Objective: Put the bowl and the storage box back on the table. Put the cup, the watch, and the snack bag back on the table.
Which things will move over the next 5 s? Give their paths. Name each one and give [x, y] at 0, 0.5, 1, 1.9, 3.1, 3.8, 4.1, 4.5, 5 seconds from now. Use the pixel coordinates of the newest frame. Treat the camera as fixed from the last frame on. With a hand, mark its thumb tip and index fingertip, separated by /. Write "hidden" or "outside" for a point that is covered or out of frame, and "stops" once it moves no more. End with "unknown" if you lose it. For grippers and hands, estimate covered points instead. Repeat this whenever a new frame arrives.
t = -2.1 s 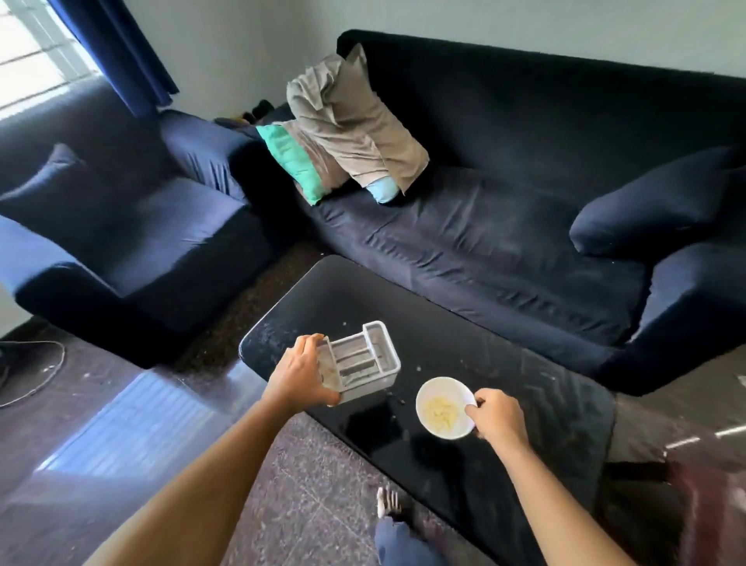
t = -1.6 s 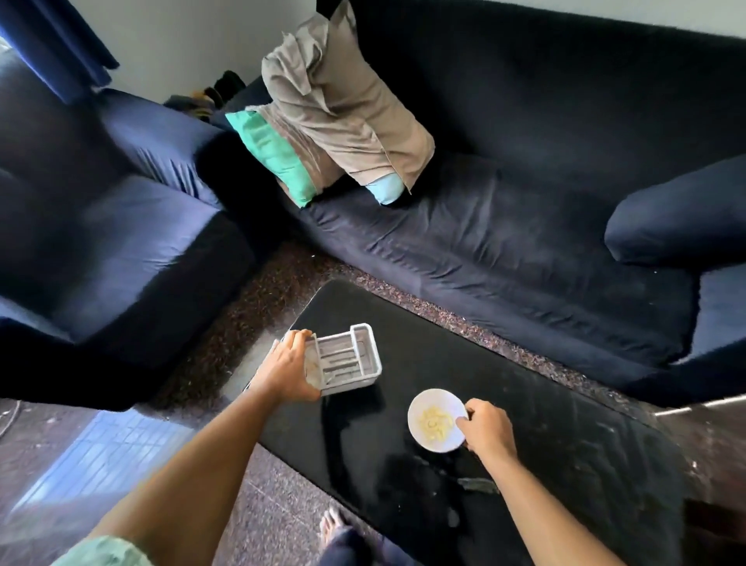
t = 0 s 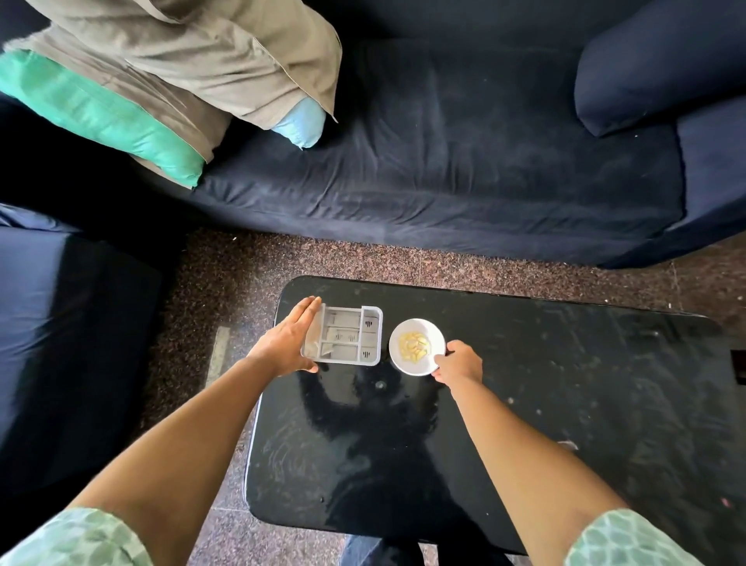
cream cup with handle: hidden hidden outside outside [729, 492] [498, 418] [492, 415] [476, 405] [476, 405]
gold wristwatch: hidden hidden hidden outside outside [642, 433] [634, 430] [639, 425] [648, 378]
left hand: [318, 371]/[314, 292] [323, 376]/[312, 293] [576, 417]/[563, 384] outside [729, 514]/[701, 457] [495, 447]/[502, 398] [487, 437]/[502, 394] [607, 423]/[612, 363] [636, 381]/[637, 385]
right hand: [440, 361]/[439, 356] [442, 356]/[445, 347] [646, 432]/[636, 418] outside outside [646, 454]/[656, 444] [638, 449]/[647, 440] [654, 447]/[646, 430] [675, 389]/[675, 384]

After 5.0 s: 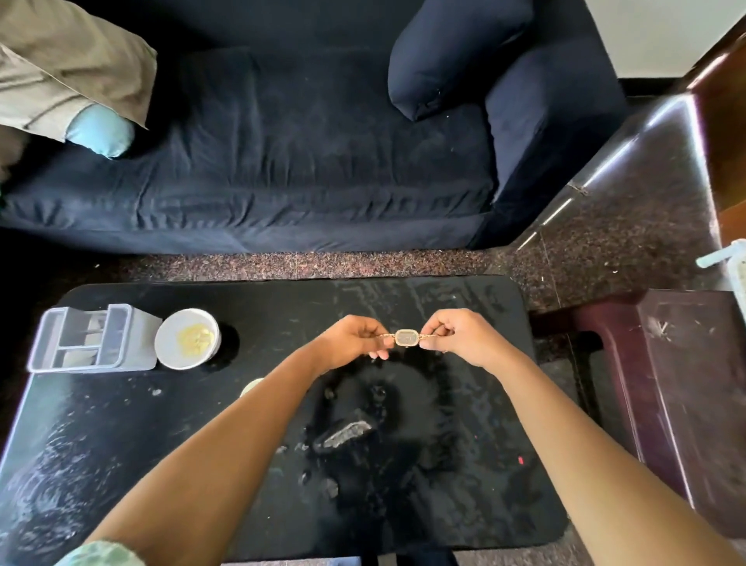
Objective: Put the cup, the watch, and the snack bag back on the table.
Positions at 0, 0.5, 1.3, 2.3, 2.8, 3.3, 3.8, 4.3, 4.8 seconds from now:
green snack bag: outside outside outside outside outside outside outside [684, 499] [425, 472]
yellow Zoff soya chunks bag: outside outside outside outside outside outside outside [648, 502] [308, 511]
left hand: [390, 343]/[391, 347] [374, 335]/[378, 332] [361, 335]/[366, 334] [357, 332]/[354, 335] [565, 375]/[566, 381] outside outside [710, 526]/[636, 474] [295, 521]/[289, 506]
right hand: [421, 345]/[423, 340] [447, 334]/[446, 332] [467, 335]/[459, 333] [465, 329]/[469, 330] [654, 390]/[654, 379] outside outside [698, 507]/[705, 494] [434, 476]/[468, 486]

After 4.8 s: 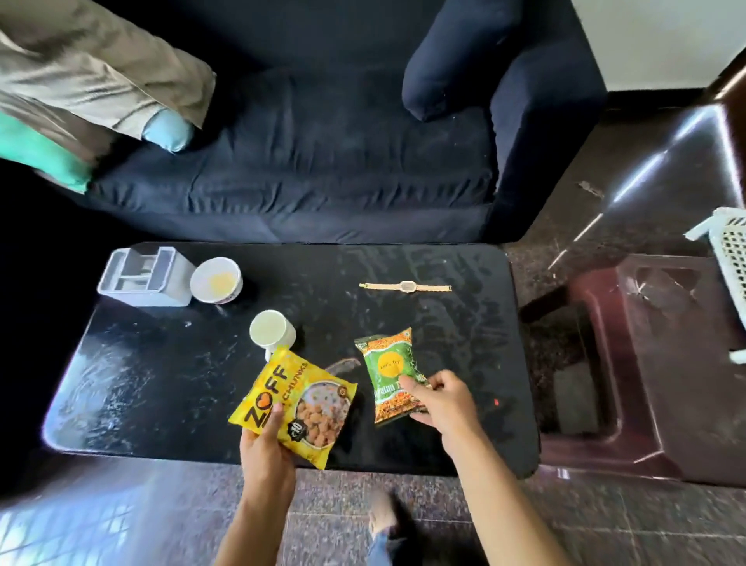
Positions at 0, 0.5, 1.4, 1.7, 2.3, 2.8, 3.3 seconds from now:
green snack bag: [392, 373] [369, 366] stops
yellow Zoff soya chunks bag: [295, 406] [266, 405] [294, 395] [367, 396] [472, 383] [462, 383] [454, 373]
left hand: [282, 405]/[278, 392] [254, 402]/[253, 393] [280, 390]/[282, 381] [353, 379]/[358, 371] [461, 394]/[436, 354] [450, 398]/[425, 353] [394, 381]/[371, 347]
right hand: [400, 380]/[430, 392] [404, 394]/[405, 400] [358, 391]/[367, 340] [401, 360]/[393, 358] [482, 376]/[488, 365] [471, 384]/[489, 366] [433, 392]/[452, 348]

